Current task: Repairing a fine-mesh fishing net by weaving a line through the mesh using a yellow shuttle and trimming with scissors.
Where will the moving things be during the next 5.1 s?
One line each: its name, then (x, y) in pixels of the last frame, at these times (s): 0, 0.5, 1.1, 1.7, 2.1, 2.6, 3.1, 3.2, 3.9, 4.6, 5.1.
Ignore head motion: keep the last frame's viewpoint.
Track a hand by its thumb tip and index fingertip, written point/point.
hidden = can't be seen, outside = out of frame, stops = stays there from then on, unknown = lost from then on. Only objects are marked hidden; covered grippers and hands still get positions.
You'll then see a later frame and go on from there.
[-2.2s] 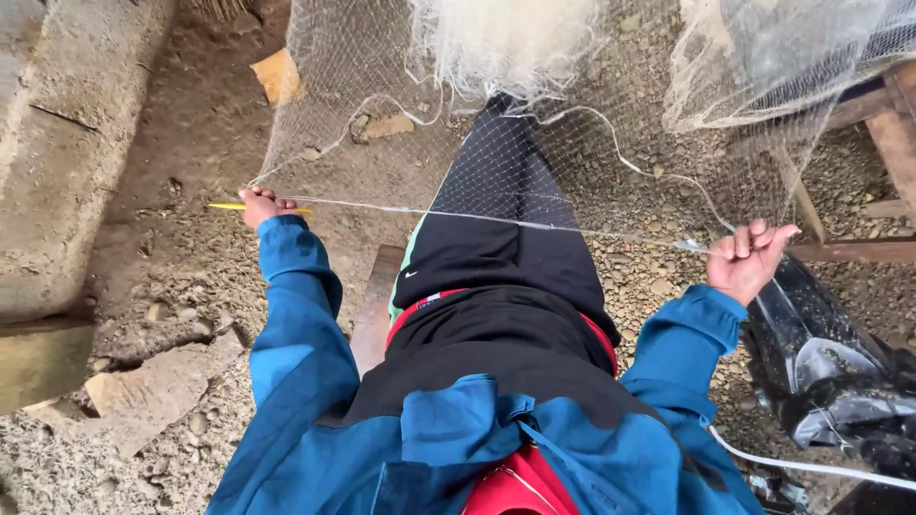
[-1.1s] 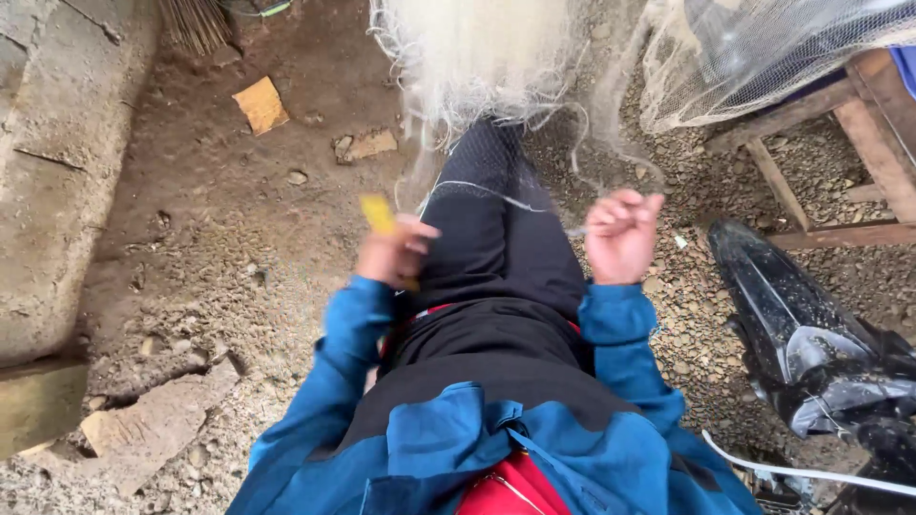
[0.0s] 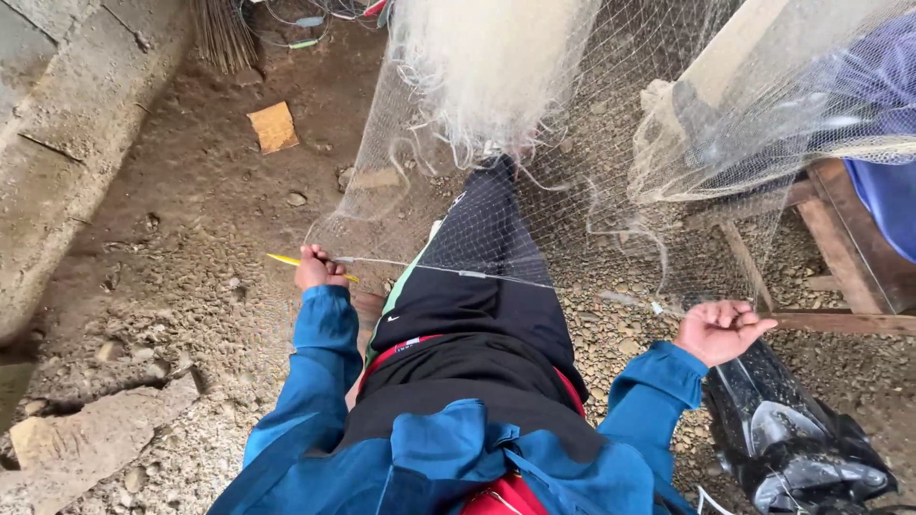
yellow netting shuttle: (308, 266) (328, 265) (307, 260) (227, 242) (162, 299) (266, 250) (273, 250) (274, 251) (262, 247) (581, 320) (488, 312)
white fine-mesh fishing net: (501, 122) (501, 112) (519, 96) (493, 56) (467, 61) (488, 101) (505, 112) (508, 110) (510, 100) (515, 133) (525, 183)
left hand: (304, 248)/(317, 250) (322, 248)/(336, 248) (311, 245)/(315, 245) (214, 216)/(217, 221) (157, 278)/(165, 279) (282, 242)/(280, 237) (278, 239)/(279, 241) (279, 236)/(281, 238) (267, 230)/(268, 237) (611, 312)/(622, 333) (514, 297)/(522, 306)
right hand: (773, 324)/(751, 322) (784, 332)/(761, 324) (761, 303)/(739, 306) (762, 285)/(751, 277) (716, 262)/(704, 265) (823, 353)/(791, 363) (822, 349)/(795, 361) (819, 351)/(798, 360) (805, 335)/(796, 337) (761, 335)/(756, 335) (691, 295)/(679, 298)

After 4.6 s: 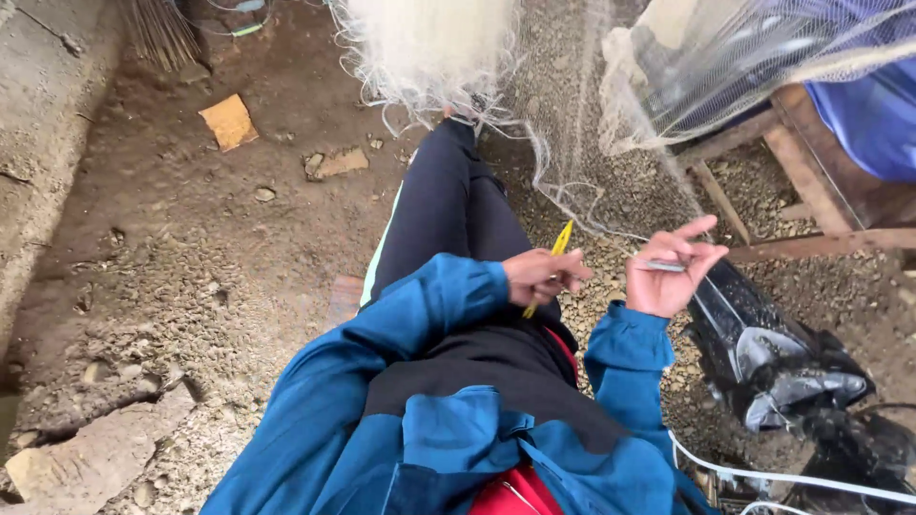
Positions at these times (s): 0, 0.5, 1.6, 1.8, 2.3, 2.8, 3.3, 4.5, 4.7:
yellow netting shuttle: (550, 266) (446, 261) (168, 201) (13, 198) (171, 205) (185, 209) (194, 238) (201, 216) (199, 214)
white fine-mesh fishing net: (458, 79) (469, 125) (456, 102) (434, 65) (423, 7) (426, 39) (473, 64) (448, 81) (443, 90)
left hand: (578, 253)/(592, 273) (470, 242)/(480, 251) (142, 171)/(162, 171) outside/(4, 163) (177, 186)/(188, 185) (200, 199)/(213, 197) (210, 229)/(222, 231) (211, 207)/(224, 213) (211, 206)/(224, 212)
right hand: (724, 253)/(718, 252) (654, 224)/(641, 228) (758, 292)/(747, 267) (721, 287)/(728, 260) (754, 295)/(773, 266) (757, 301)/(773, 277) (778, 291)/(788, 264) (774, 319)/(790, 288) (773, 322)/(787, 289)

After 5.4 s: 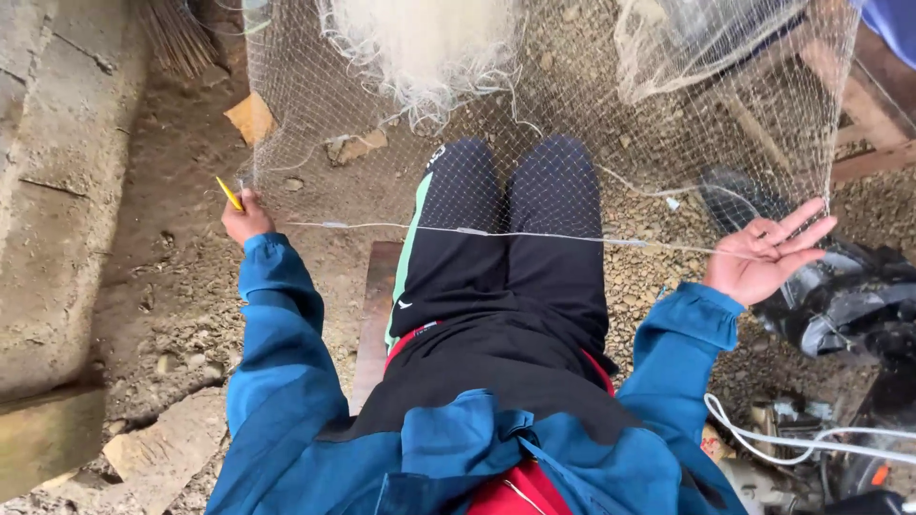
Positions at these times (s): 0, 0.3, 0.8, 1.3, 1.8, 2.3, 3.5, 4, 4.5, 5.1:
yellow netting shuttle: (235, 200) (244, 196) (578, 269) (324, 277) (271, 236) (255, 266) (257, 258) (264, 260) (261, 262) (445, 261)
white fine-mesh fishing net: (458, 86) (475, 98) (509, 89) (469, 79) (446, 77) (436, 84) (483, 84) (453, 57) (422, 66) (432, 75)
left hand: (245, 191)/(258, 196) (256, 187)/(268, 193) (587, 270)/(590, 285) (334, 265)/(374, 275) (285, 226)/(296, 234) (268, 249)/(272, 249) (268, 243)/(271, 247) (277, 246)/(278, 247) (273, 247)/(275, 247) (469, 234)/(479, 244)
right hand: (818, 258)/(836, 223) (821, 271)/(837, 234) (704, 245)/(704, 212) (746, 194)/(739, 185) (837, 278)/(817, 269) (774, 255)/(762, 234) (764, 249)/(766, 226) (780, 251)/(790, 225) (757, 248)/(761, 223) (552, 214)/(531, 195)

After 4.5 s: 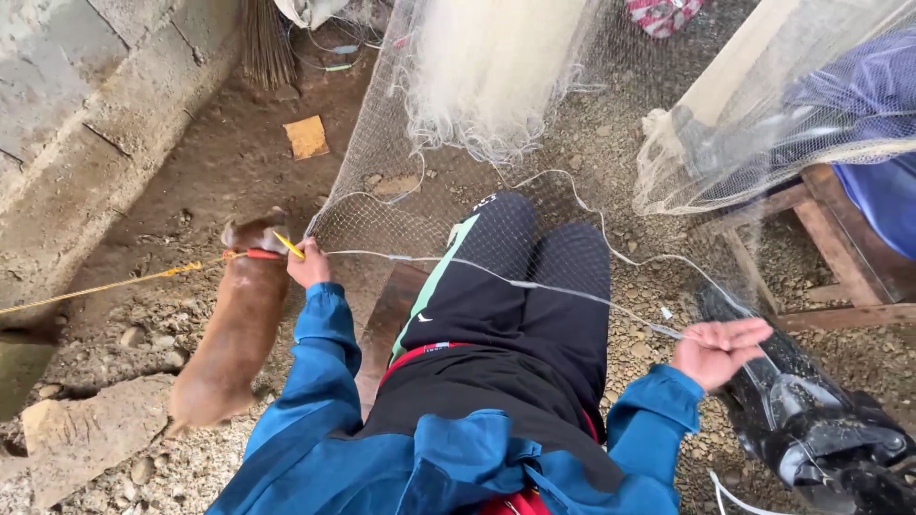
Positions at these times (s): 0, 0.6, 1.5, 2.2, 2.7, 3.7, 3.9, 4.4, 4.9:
yellow netting shuttle: (295, 250) (489, 278) (349, 305) (287, 260) (291, 267) (290, 259) (283, 259) (292, 258) (293, 261)
white fine-mesh fishing net: (501, 122) (524, 121) (542, 117) (518, 119) (512, 130) (542, 135) (538, 137) (521, 154) (505, 161)
left hand: (310, 240)/(312, 241) (517, 259)/(524, 271) (371, 290)/(410, 305) (281, 237)/(296, 244) (287, 247)/(301, 249) (281, 240)/(298, 241) (274, 239)/(292, 241) (284, 238)/(301, 240) (282, 242)/(299, 239)
right hand: (759, 349)/(764, 327) (591, 263)/(578, 241) (673, 233)/(657, 211) (850, 351)/(808, 348) (820, 368)/(829, 339) (825, 378)/(844, 354) (814, 354)/(825, 327) (800, 346)/(809, 323) (815, 351)/(818, 326)

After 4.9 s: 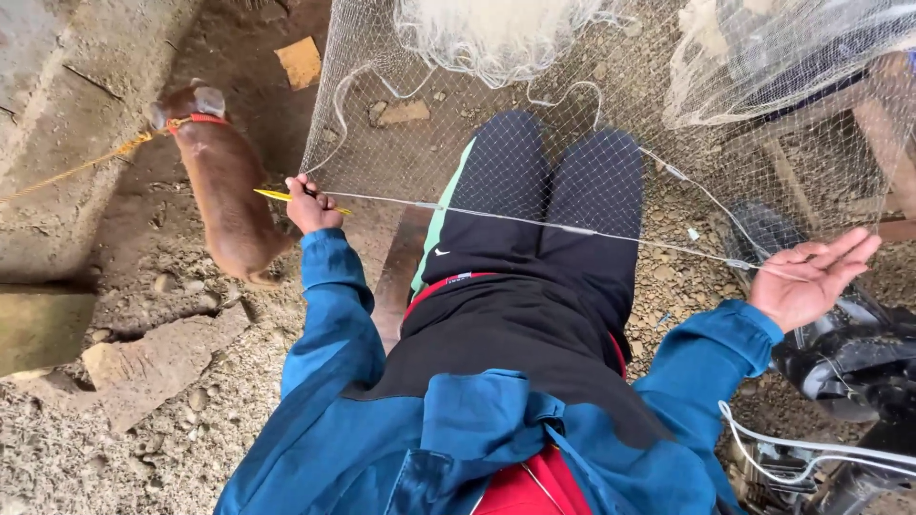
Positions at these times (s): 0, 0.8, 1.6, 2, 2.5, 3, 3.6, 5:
yellow netting shuttle: (301, 202) (286, 196) (282, 190) (422, 182) (400, 216) (278, 200) (285, 213) (265, 210)
white fine-mesh fishing net: (522, 72) (560, 59) (540, 34) outside (516, 6) (545, 31) (556, 47) (523, 44)
left hand: (287, 182)/(304, 178) (274, 175)/(290, 174) (271, 168)/(288, 169) (445, 187)/(448, 199) (411, 191)/(439, 209) (254, 169)/(269, 175) (271, 191)/(285, 191) (250, 190)/(266, 186)
right hand: (868, 270)/(876, 242) (867, 306)/(897, 286) (832, 300)/(856, 282) (682, 223)/(700, 191) (695, 184)/(683, 163) (880, 282)/(849, 272) (865, 305)/(830, 294) (793, 256)/(769, 260)

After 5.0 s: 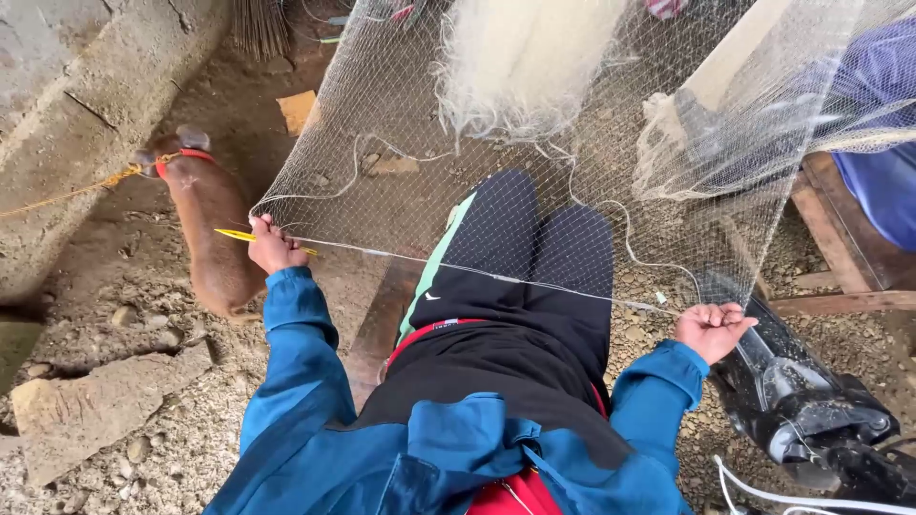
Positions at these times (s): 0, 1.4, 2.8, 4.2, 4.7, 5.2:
yellow netting shuttle: (263, 242) (282, 238) (256, 244) (302, 237) stops
white fine-mesh fishing net: (522, 114) (527, 110) (537, 99) (528, 149) (528, 149) (536, 142)
left hand: (251, 221)/(268, 219) (270, 219)/(284, 219) (238, 221)/(252, 225) (298, 214)/(316, 223) stops
right hand: (755, 317)/(735, 320) (807, 345)/(794, 343) (784, 330)/(775, 324) (801, 348)/(798, 338) (812, 361)/(809, 345) (815, 362)/(824, 357)

